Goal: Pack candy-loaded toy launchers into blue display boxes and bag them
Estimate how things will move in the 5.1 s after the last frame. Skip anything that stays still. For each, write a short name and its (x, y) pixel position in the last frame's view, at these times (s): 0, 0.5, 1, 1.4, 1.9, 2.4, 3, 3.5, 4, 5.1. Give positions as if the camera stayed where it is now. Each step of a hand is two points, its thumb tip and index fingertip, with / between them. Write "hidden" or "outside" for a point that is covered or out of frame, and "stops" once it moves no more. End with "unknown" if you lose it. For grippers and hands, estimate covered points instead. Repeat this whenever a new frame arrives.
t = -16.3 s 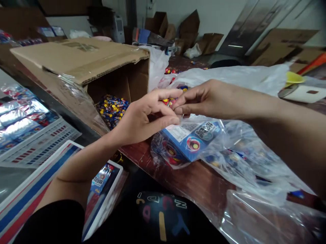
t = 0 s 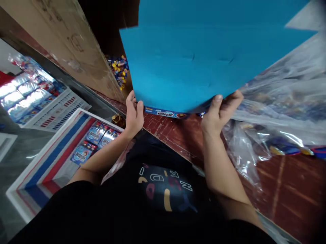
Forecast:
turquoise cardboard insert: (199, 58) (185, 75) (171, 74) (183, 70) (194, 90) (179, 69) (180, 76) (179, 80) (176, 87) (164, 92)
left hand: (140, 102)/(133, 91) (146, 88)/(135, 72) (157, 73)/(141, 51) (158, 75)/(157, 69) (156, 112)/(155, 102) (167, 67)/(160, 48) (177, 62)/(170, 55) (191, 61)/(176, 54) unknown
right hand: (219, 100)/(223, 90) (189, 106)/(192, 87) (184, 95)/(181, 101) (194, 97)/(194, 107) (186, 115)/(196, 116) (186, 106)/(189, 109) (188, 104)/(196, 100) (190, 104)/(196, 100) (190, 106)/(194, 99) (159, 82)/(163, 78)

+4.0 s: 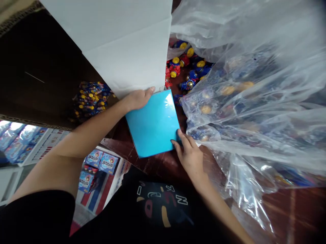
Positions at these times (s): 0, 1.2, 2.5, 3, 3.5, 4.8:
turquoise cardboard insert: (154, 124) (142, 124) (141, 117) stops
blue toy launcher: hidden hidden (181, 101) (147, 122) (140, 129) (131, 100)
candy tube with yellow cap: hidden hidden hidden (123, 126) (125, 135) (130, 107)
right hand: (173, 141)/(177, 130) (140, 110)/(144, 102) (177, 106)/(178, 98) (148, 130)/(140, 119) (131, 137)/(134, 131) (131, 104)/(126, 96)

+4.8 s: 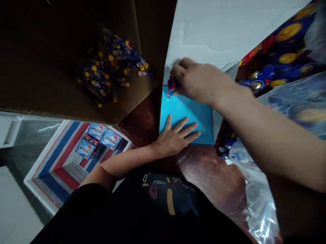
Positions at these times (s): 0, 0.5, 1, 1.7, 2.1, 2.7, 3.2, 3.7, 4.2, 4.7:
blue toy launcher: hidden hidden (280, 88) (211, 149) (203, 140) (185, 115) (174, 101) stops
blue toy launcher: hidden hidden hidden hidden hidden hidden hidden (269, 74) (224, 144) (201, 133)
candy tube with yellow cap: hidden hidden (125, 96) (174, 144) (175, 139) hidden hidden hidden (173, 113) (173, 113)
candy tube with yellow cap: hidden hidden hidden hidden hidden hidden hidden (124, 86) (178, 140) (168, 134)
left hand: (187, 141)/(199, 133) (121, 102)/(113, 90) (127, 98)/(130, 94) (177, 147)/(181, 142) (172, 145)/(178, 126) (178, 140)/(175, 121) (132, 89)/(126, 81) (128, 91)/(125, 83) (189, 148)/(189, 140) (177, 138)/(175, 136)

